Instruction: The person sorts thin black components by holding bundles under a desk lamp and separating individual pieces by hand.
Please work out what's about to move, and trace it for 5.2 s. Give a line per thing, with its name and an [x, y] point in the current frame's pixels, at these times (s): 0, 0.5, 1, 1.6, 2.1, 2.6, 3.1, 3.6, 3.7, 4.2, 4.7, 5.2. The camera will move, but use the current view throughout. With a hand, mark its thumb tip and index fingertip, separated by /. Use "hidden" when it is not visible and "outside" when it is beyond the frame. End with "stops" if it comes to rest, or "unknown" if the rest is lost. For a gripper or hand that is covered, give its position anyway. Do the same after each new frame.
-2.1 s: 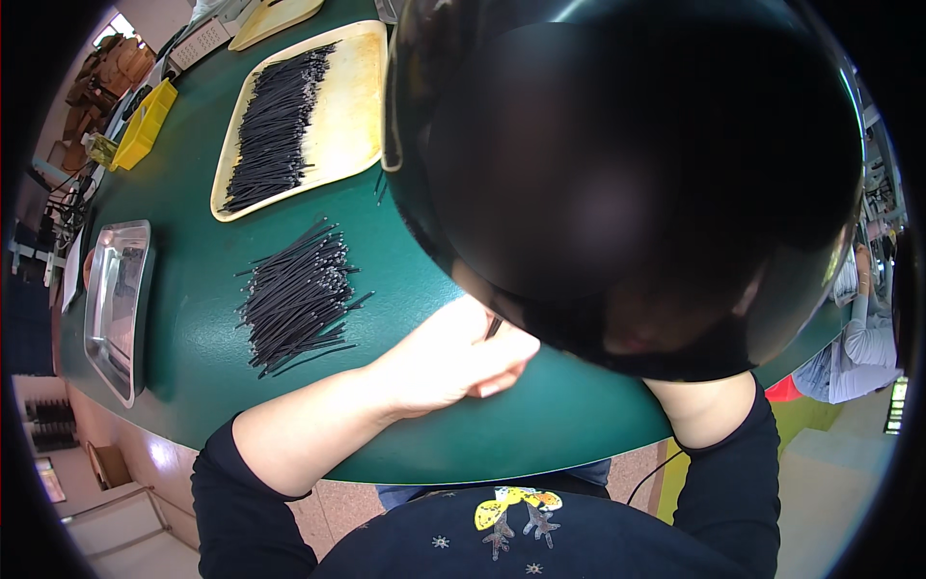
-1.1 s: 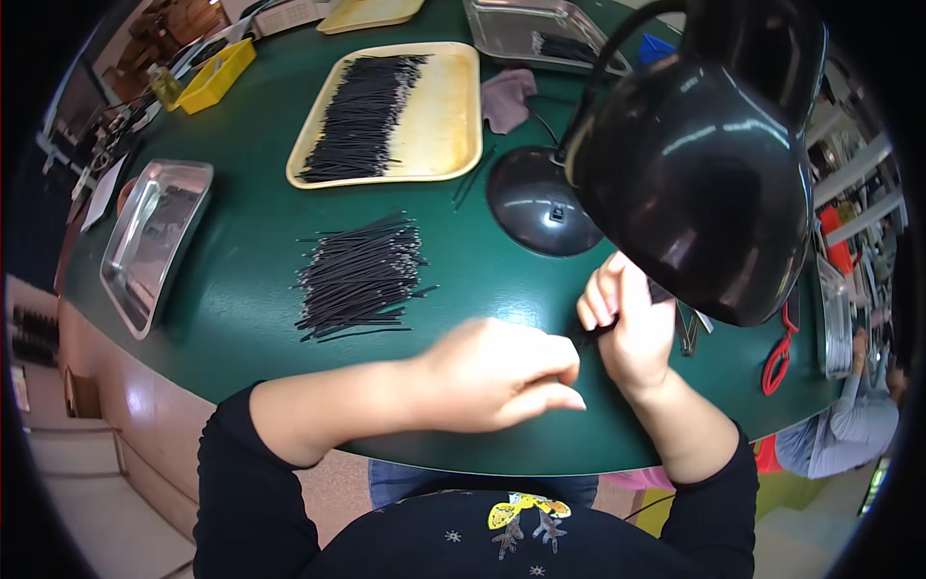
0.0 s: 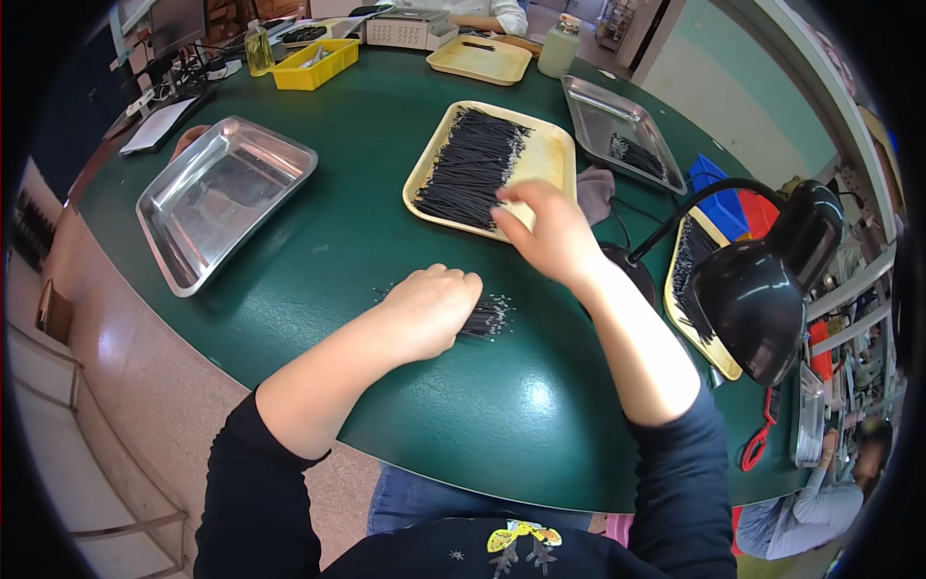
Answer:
large bundle of thin black wires: [456, 313] [506, 270] [558, 372] [586, 366] [577, 382] [575, 393] [572, 391] [565, 387] [566, 387] [566, 392] [571, 392] [565, 398]
left hand: [443, 325]/[457, 298] [546, 292]/[540, 268] [586, 391]/[597, 362] [620, 389]/[613, 387] [620, 403]/[627, 393] [617, 415]/[610, 407] [613, 412]/[603, 413] [607, 408]/[596, 408] [609, 408]/[597, 408] [608, 408]/[605, 411] [611, 408]/[613, 409] [604, 410]/[608, 418]
right hand: [501, 218]/[509, 201] [606, 351]/[598, 343] [571, 413]/[581, 350] [652, 352]/[635, 353] [642, 375]/[631, 356] [622, 392]/[621, 365] [631, 394]/[655, 346] [619, 398]/[637, 347] [619, 396]/[639, 347] [635, 387]/[645, 346] [638, 394]/[638, 366] [640, 380]/[635, 358]

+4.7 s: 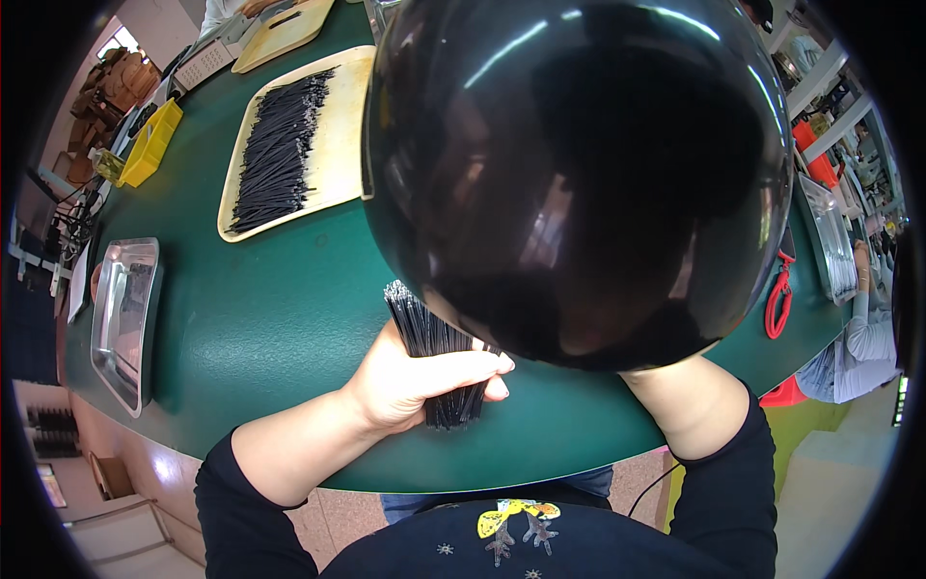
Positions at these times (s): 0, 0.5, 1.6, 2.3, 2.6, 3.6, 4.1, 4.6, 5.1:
right hand: [530, 322]/[511, 283] [523, 302]/[507, 272] [523, 313]/[513, 267] [524, 307]/[512, 269] [525, 306]/[510, 272] [505, 367]/[481, 355] [529, 297]/[516, 267] [533, 293]/[524, 248] [524, 303]/[520, 250]

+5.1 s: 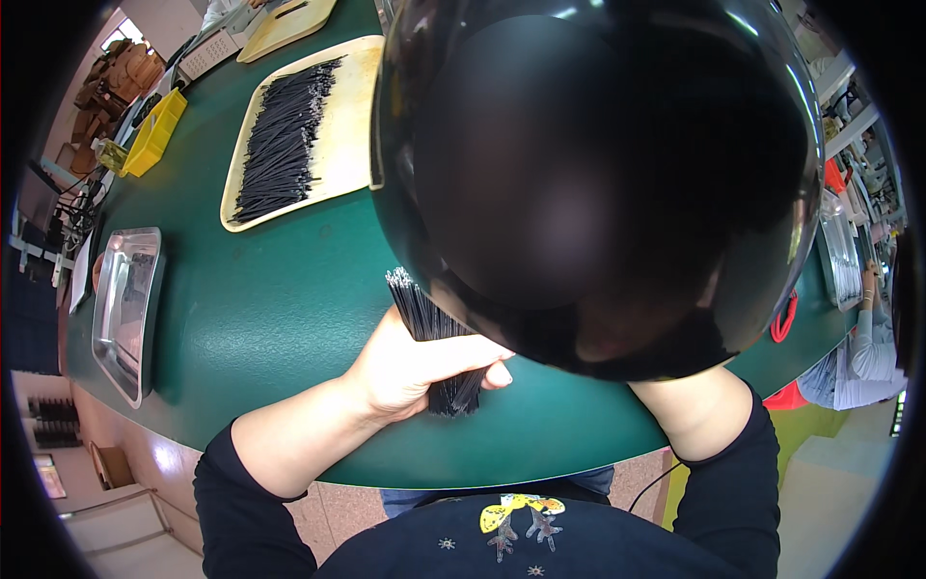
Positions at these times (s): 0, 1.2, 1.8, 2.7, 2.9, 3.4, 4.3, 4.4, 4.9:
right hand: [532, 300]/[530, 246] [518, 312]/[527, 231] [521, 341]/[501, 296] [517, 385]/[505, 368] [511, 365]/[499, 343] [524, 335]/[513, 290] [522, 332]/[509, 270] [513, 342]/[496, 300] [511, 298]/[498, 281]

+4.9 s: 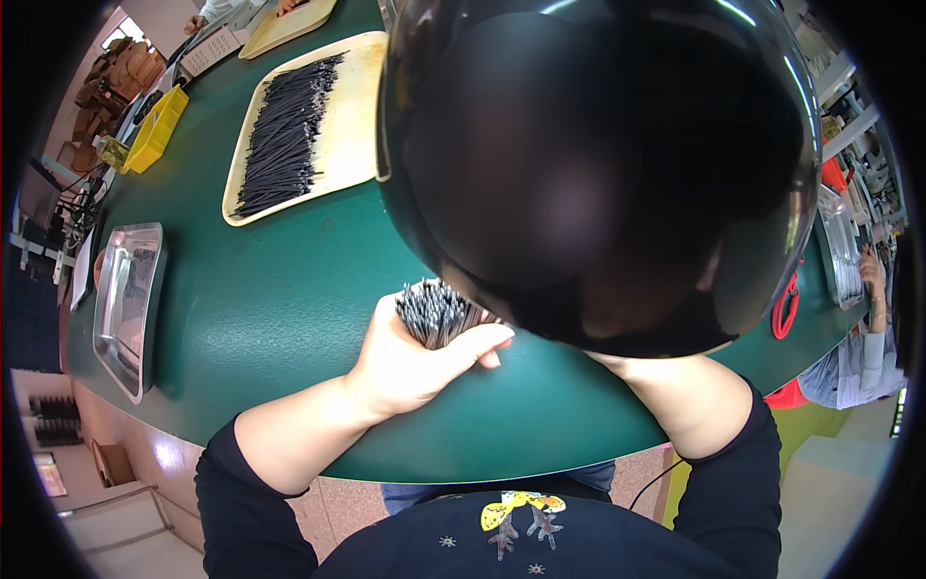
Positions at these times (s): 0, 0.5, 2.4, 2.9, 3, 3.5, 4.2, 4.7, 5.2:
large bundle of thin black wires: [438, 318] [438, 331] [444, 334] [445, 334] [445, 334] [443, 333] [441, 331] [446, 337] [517, 380]
small bunch of thin black wires: hidden hidden hidden hidden hidden hidden [561, 346] [557, 298] [321, 181]
left hand: [501, 335]/[494, 334] [485, 335]/[492, 337] [492, 326]/[494, 340] [495, 340]/[500, 335] [496, 341]/[501, 337] [496, 339]/[489, 332] [500, 337]/[495, 344] [501, 335]/[500, 319] [510, 386]/[525, 366]
right hand: [511, 291]/[499, 274] [519, 329]/[502, 313] [530, 321]/[515, 278] [513, 331]/[496, 292] [512, 326]/[498, 289] [515, 309]/[508, 280] [539, 299]/[531, 280] [551, 266]/[544, 266] [313, 216]/[339, 178]

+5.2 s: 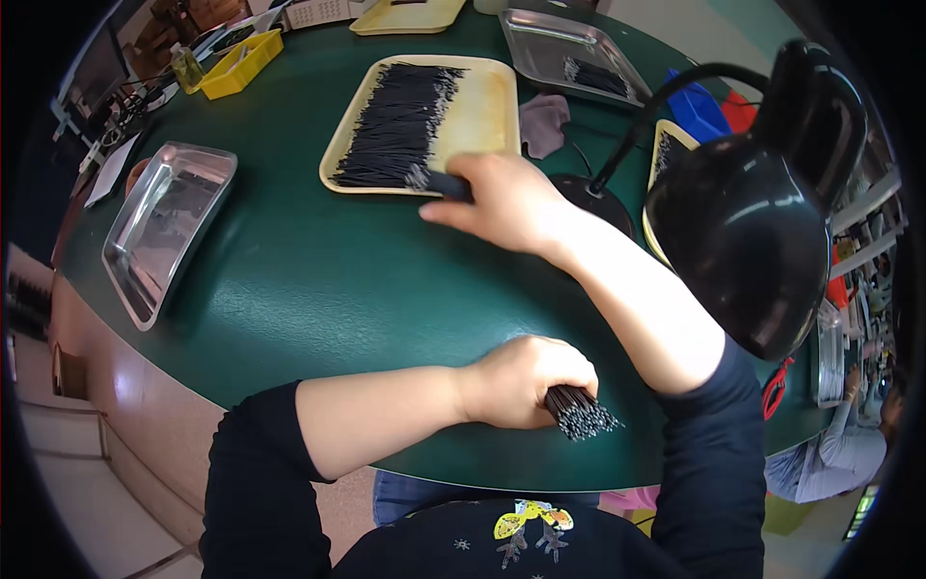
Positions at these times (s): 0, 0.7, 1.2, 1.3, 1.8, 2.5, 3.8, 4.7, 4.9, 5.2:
large bundle of thin black wires: [573, 407] [560, 325] [551, 348] [550, 349] [544, 347] [532, 341] stops
left hand: [563, 412]/[585, 396] [595, 356]/[589, 360] [590, 373]/[590, 360] [588, 375]/[589, 363] [582, 364]/[583, 367] [579, 360]/[571, 363] stops
right hand: [432, 213]/[461, 187] [584, 234]/[571, 239] [596, 345]/[575, 349] [609, 336]/[586, 335] [640, 310]/[650, 230] [622, 339]/[658, 293] [616, 361]/[652, 278] [607, 355]/[632, 286] [606, 365]/[633, 286] [618, 374]/[647, 279]

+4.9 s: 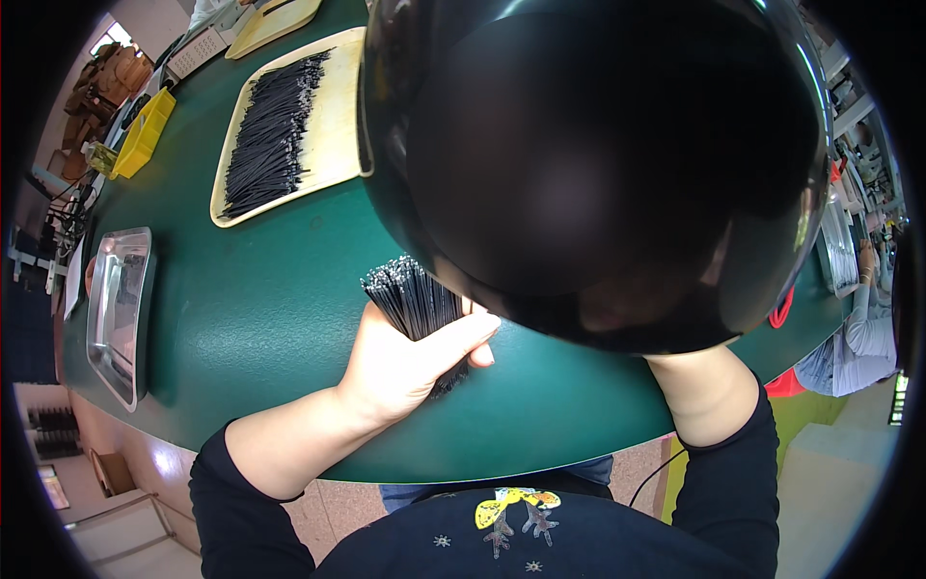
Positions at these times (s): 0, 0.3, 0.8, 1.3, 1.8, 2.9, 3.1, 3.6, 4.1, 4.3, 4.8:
large bundle of thin black wires: [425, 318] [425, 318] [426, 321] [433, 326] [443, 334] stops
left hand: [488, 318]/[484, 333] [488, 318]/[484, 333] [484, 317]/[485, 325] [489, 332]/[493, 338] [495, 338]/[500, 344] [492, 335]/[493, 338] [492, 337]/[493, 347] [483, 333]/[494, 332] [494, 334]/[495, 340] [490, 334]/[493, 340] [498, 336]/[494, 336]
right hand: [523, 324]/[527, 217] [531, 338]/[537, 203] [546, 288]/[539, 240] [533, 289]/[527, 305] [532, 303]/[526, 303] [534, 279]/[529, 261] [535, 293]/[534, 268] [514, 306]/[499, 305] [545, 270]/[536, 274] [547, 278]/[536, 280] [527, 285]/[527, 258]

